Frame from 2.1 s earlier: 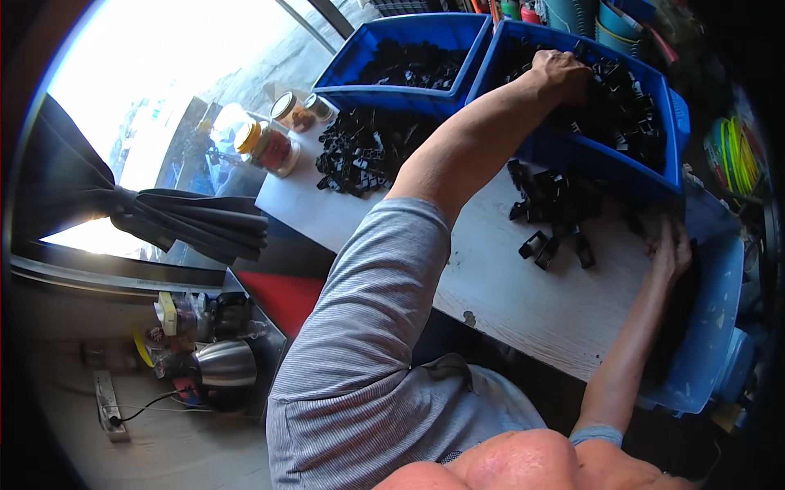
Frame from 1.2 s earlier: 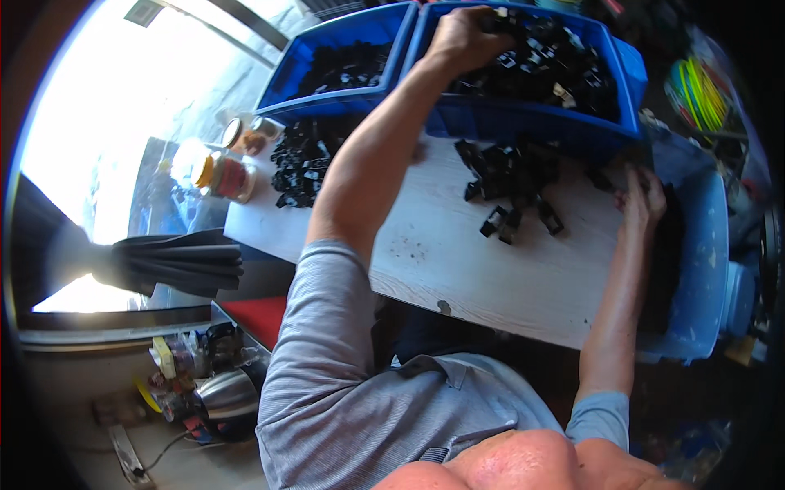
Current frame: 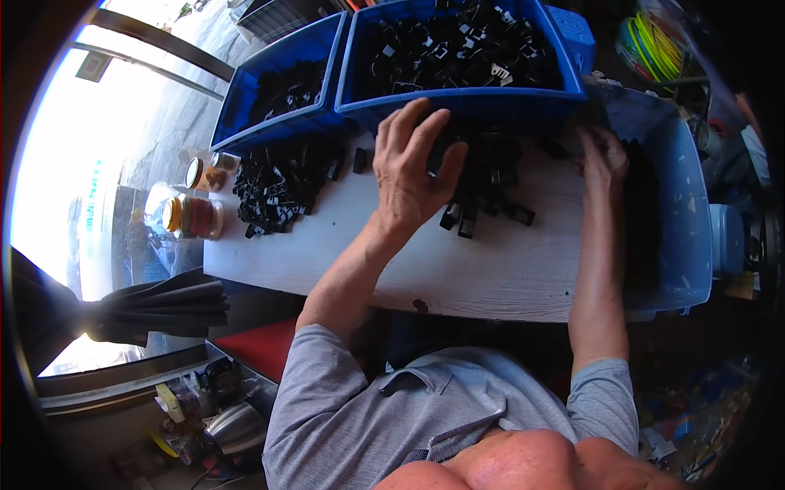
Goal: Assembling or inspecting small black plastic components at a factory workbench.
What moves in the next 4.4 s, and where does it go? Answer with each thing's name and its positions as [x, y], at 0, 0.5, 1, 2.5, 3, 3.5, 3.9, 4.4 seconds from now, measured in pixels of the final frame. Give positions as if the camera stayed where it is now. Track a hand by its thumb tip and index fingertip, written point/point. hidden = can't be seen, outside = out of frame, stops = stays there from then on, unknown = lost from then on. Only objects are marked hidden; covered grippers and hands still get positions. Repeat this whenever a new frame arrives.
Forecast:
handful of black plastic parts: hidden hidden [486, 39] [487, 21] [441, 27] [451, 139] [455, 154] hidden
left hand: [461, 146]/[446, 108] [532, 59]/[518, 7] [509, 50]/[500, 20] [493, 35]/[490, 21] [459, 32]/[451, 17] [463, 158]/[475, 140] [460, 164]/[463, 126] [454, 156]/[469, 134]

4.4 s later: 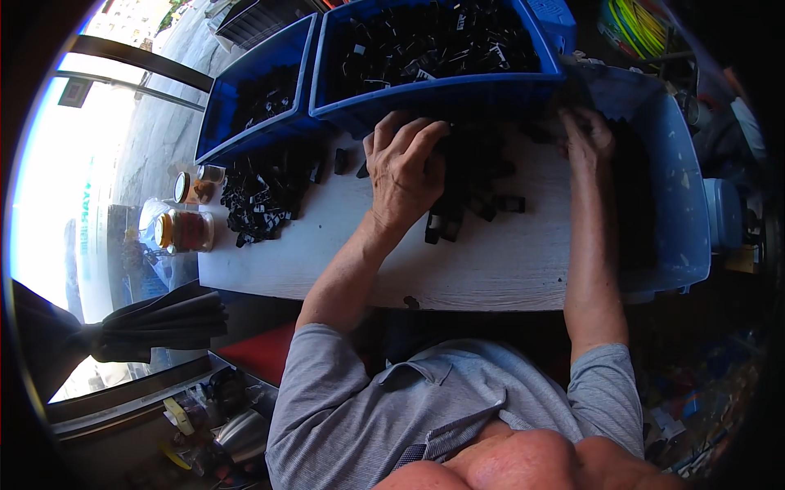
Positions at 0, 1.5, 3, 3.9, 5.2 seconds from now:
handful of black plastic parts: hidden [484, 40] [433, 16] [439, 141] hidden
left hand: [433, 150]/[445, 125] [483, 64]/[495, 28] [457, 13]/outside [473, 152]/[472, 125] [329, 170]/[339, 151]

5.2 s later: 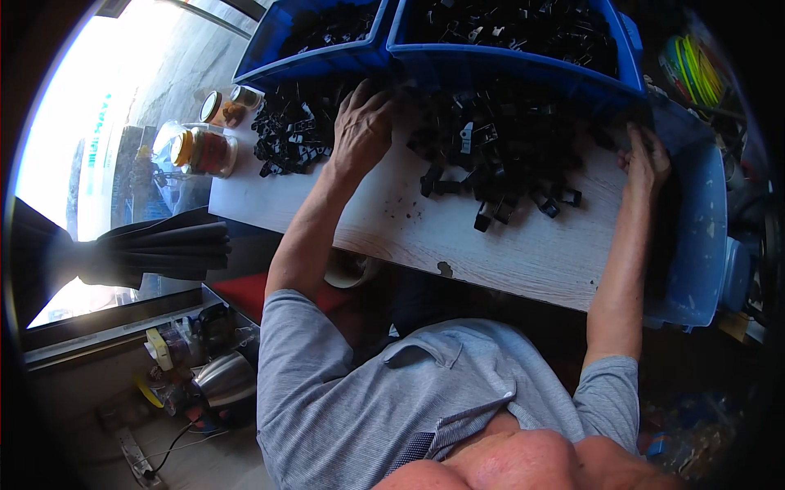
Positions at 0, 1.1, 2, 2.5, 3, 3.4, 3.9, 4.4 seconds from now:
small black plastic insert: hidden [401, 187] [389, 178] [483, 216] [494, 212] [511, 213] hidden hidden
black plastic buckle housing: [601, 137] [601, 137] [598, 169] [504, 212] [513, 211] [522, 215] [504, 215] [628, 190]
left hand: [383, 114]/[399, 97] [392, 197]/[394, 182] [387, 190]/[382, 176] [475, 224]/[485, 210] [479, 222]/[493, 208] [490, 227]/[510, 211] [457, 209]/[473, 195] [318, 118]/[320, 102]
right hand: [628, 121]/[634, 123] [624, 121]/[630, 120] [598, 177]/[603, 179] [506, 230]/[511, 224] [513, 229]/[516, 206] [513, 229]/[513, 209] [509, 229]/[512, 212] [625, 203]/[631, 199]

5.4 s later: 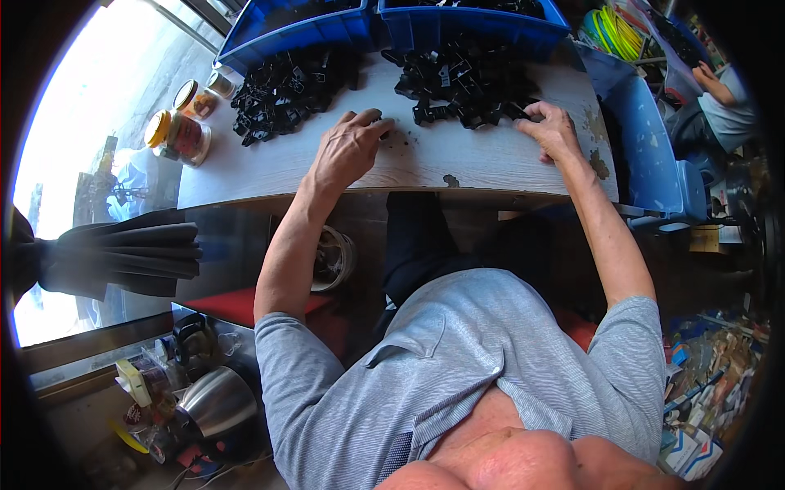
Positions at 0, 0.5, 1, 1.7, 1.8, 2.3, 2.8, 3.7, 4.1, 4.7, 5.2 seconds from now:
small black plastic insert: [378, 120] [454, 139] [502, 151] hidden hidden hidden hidden hidden hidden hidden hidden
black plastic buckle housing: [516, 113] [504, 146] [510, 152] [535, 124] [586, 108] hidden hidden hidden hidden hidden hidden
small black plastic insert: hidden hidden hidden hidden [303, 127] [363, 121] [387, 134] [509, 144] [513, 147] hidden hidden
black plastic buckle housing: hidden [529, 104] [529, 104] [529, 104] [529, 104] [532, 102] [518, 120] [512, 145] stops
left hand: [371, 138]/[388, 122] [443, 148]/[448, 130] [487, 166]/[503, 144] [282, 139]/[281, 120] [305, 138]/[299, 121] [355, 135]/[361, 115] [383, 144]/[381, 128] [493, 155]/[506, 138] [497, 158]/[511, 138] [495, 165]/[509, 137] [416, 128]/[423, 115]
right hand: [518, 122]/[527, 113] [512, 155]/[514, 144] [506, 164]/[502, 151] [541, 133]/[546, 128] [583, 115]/[588, 116] [535, 107]/[544, 96] [518, 134]/[531, 138] [511, 159]/[505, 144] [516, 158]/[508, 145] [514, 157]/[509, 144] [514, 153]/[517, 141]

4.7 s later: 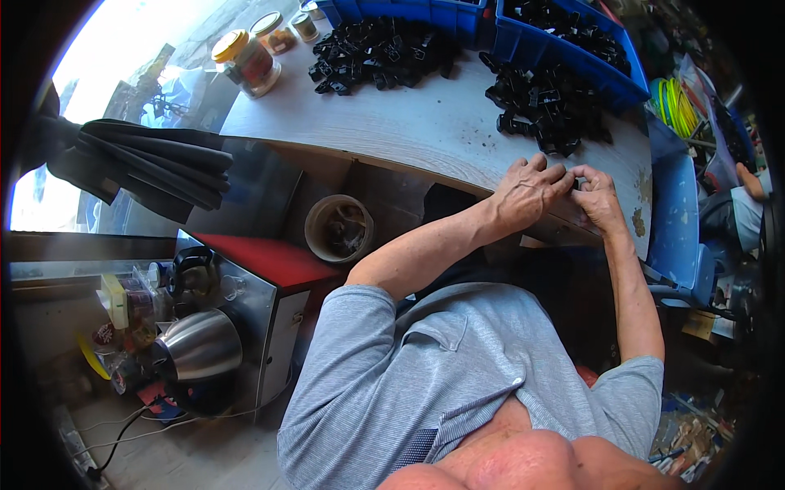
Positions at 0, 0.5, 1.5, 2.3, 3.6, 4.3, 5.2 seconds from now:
small black plastic insert: hidden hidden [388, 72] [533, 194] [552, 171] [571, 185] hidden
black plastic buckle housing: hidden hidden [580, 143] [555, 197] [562, 188] [577, 188] [573, 191]
left hand: [552, 192]/[571, 172] [496, 135]/[507, 125] [392, 70]/[390, 63] [514, 198]/[528, 187] [541, 181]/[548, 167] [552, 190]/[568, 177] [547, 200]/[571, 182]
right hand: [569, 192]/[567, 178] [571, 188]/[575, 178] [564, 145]/[570, 132] [573, 183]/[576, 170] [559, 201]/[562, 189] stops

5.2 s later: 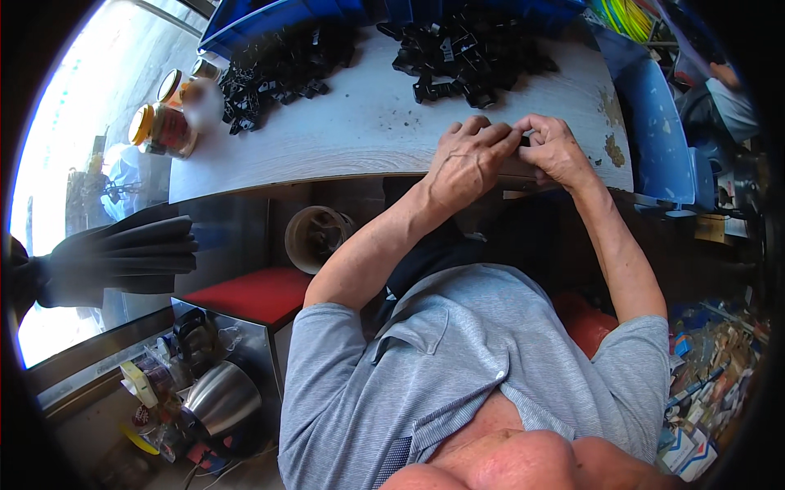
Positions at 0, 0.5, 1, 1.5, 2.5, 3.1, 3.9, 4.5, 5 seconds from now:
small black plastic insert: hidden hidden [368, 98] [384, 95] [450, 114] [472, 110] [469, 121] hidden hidden
black plastic buckle housing: hidden [481, 97] [481, 97] [484, 97] [473, 117] [478, 117] [477, 119] [588, 78] hidden
small black plastic insert: hidden hidden hidden hidden [337, 110] [337, 110] [337, 110] [338, 98] [328, 97]
left hand: [500, 158]/[520, 130] [362, 97]/[371, 70] [363, 110]/[359, 95] [377, 102]/[380, 88] [449, 125]/[445, 106] [464, 131]/[471, 111] [457, 146]/[469, 120] [335, 104]/[330, 95] [327, 103]/[322, 93]
right hand: [518, 152]/[514, 137] [523, 139]/[526, 127] [594, 97]/[597, 95] [489, 107]/[493, 91] [482, 121]/[488, 129] [484, 127]/[467, 99] [479, 133]/[468, 114] [580, 87]/[585, 87] [517, 90]/[525, 78]

